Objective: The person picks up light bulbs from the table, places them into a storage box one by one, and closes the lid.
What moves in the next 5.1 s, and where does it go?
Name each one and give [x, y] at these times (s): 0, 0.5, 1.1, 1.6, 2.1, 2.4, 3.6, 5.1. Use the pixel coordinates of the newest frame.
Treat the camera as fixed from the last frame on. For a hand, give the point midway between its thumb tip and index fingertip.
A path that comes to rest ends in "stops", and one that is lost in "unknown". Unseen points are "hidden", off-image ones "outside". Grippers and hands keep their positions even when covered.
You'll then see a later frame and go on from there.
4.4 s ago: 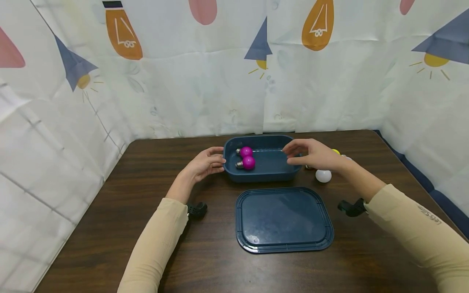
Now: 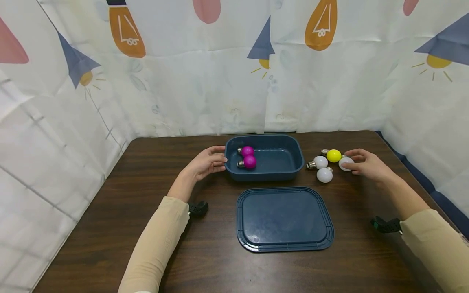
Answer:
white light bulb: [346, 164] [346, 163] [348, 163] [353, 158] [353, 153] [349, 150] [331, 145] [308, 143]
right hand: [340, 159] [340, 160] [344, 159] [349, 154] [348, 149] [345, 146] [327, 140] [303, 138]

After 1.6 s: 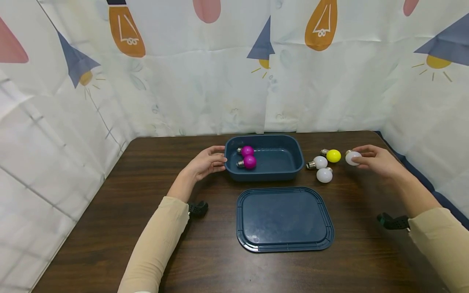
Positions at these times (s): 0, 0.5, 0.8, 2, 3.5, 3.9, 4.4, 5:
white light bulb: [353, 158] [352, 153] [349, 150] [331, 145] [308, 143] [301, 143] [298, 144] [289, 143]
right hand: [349, 154] [348, 149] [345, 146] [326, 140] [303, 138] [297, 139] [292, 140] [283, 140]

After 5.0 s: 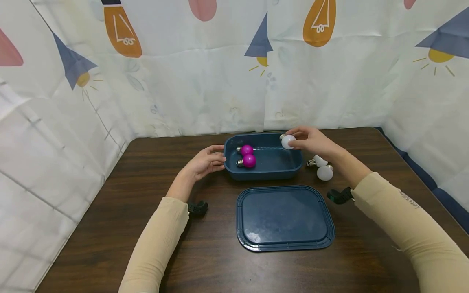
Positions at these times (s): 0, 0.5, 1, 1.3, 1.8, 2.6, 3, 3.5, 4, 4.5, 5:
white light bulb: [288, 142] [277, 143] [269, 146] [265, 148] [262, 150] [260, 152] stops
right hand: [282, 138] [270, 141] [263, 144] [258, 146] [256, 148] [252, 151] [252, 151] [253, 150] [259, 147] [263, 146] [267, 147]

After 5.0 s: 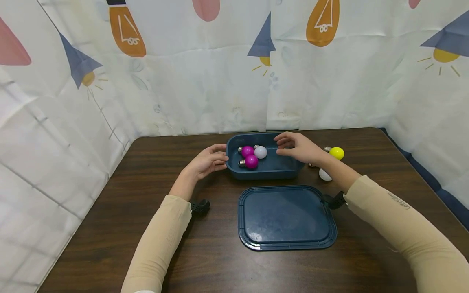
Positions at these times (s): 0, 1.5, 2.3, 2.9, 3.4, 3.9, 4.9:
right hand: [270, 146] [289, 143] [304, 141] [316, 141] [324, 141] [331, 142] [334, 145]

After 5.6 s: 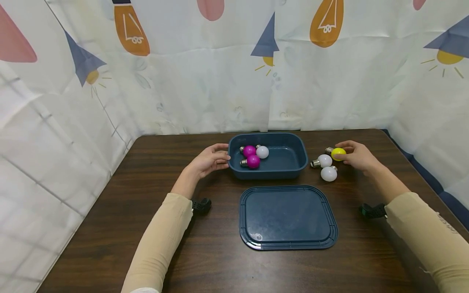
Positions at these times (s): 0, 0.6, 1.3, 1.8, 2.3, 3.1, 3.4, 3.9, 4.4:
yellow light bulb: [337, 154] [338, 152] [336, 146] [331, 144] [325, 144] [317, 143] [313, 144] [307, 146] [300, 147]
right hand: [331, 151] [332, 149] [329, 143] [324, 141] [319, 140] [311, 140] [307, 142] [300, 143] [294, 145]

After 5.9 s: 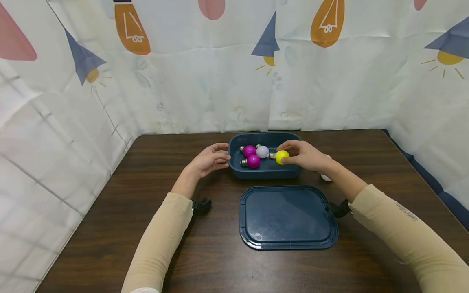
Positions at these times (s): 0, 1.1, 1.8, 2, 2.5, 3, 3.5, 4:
yellow light bulb: [281, 157] [270, 161] [265, 161] [264, 161] [262, 162] [261, 167] stops
right hand: [273, 157] [262, 161] [258, 160] [257, 160] [255, 160] [255, 160] [256, 161] [262, 160]

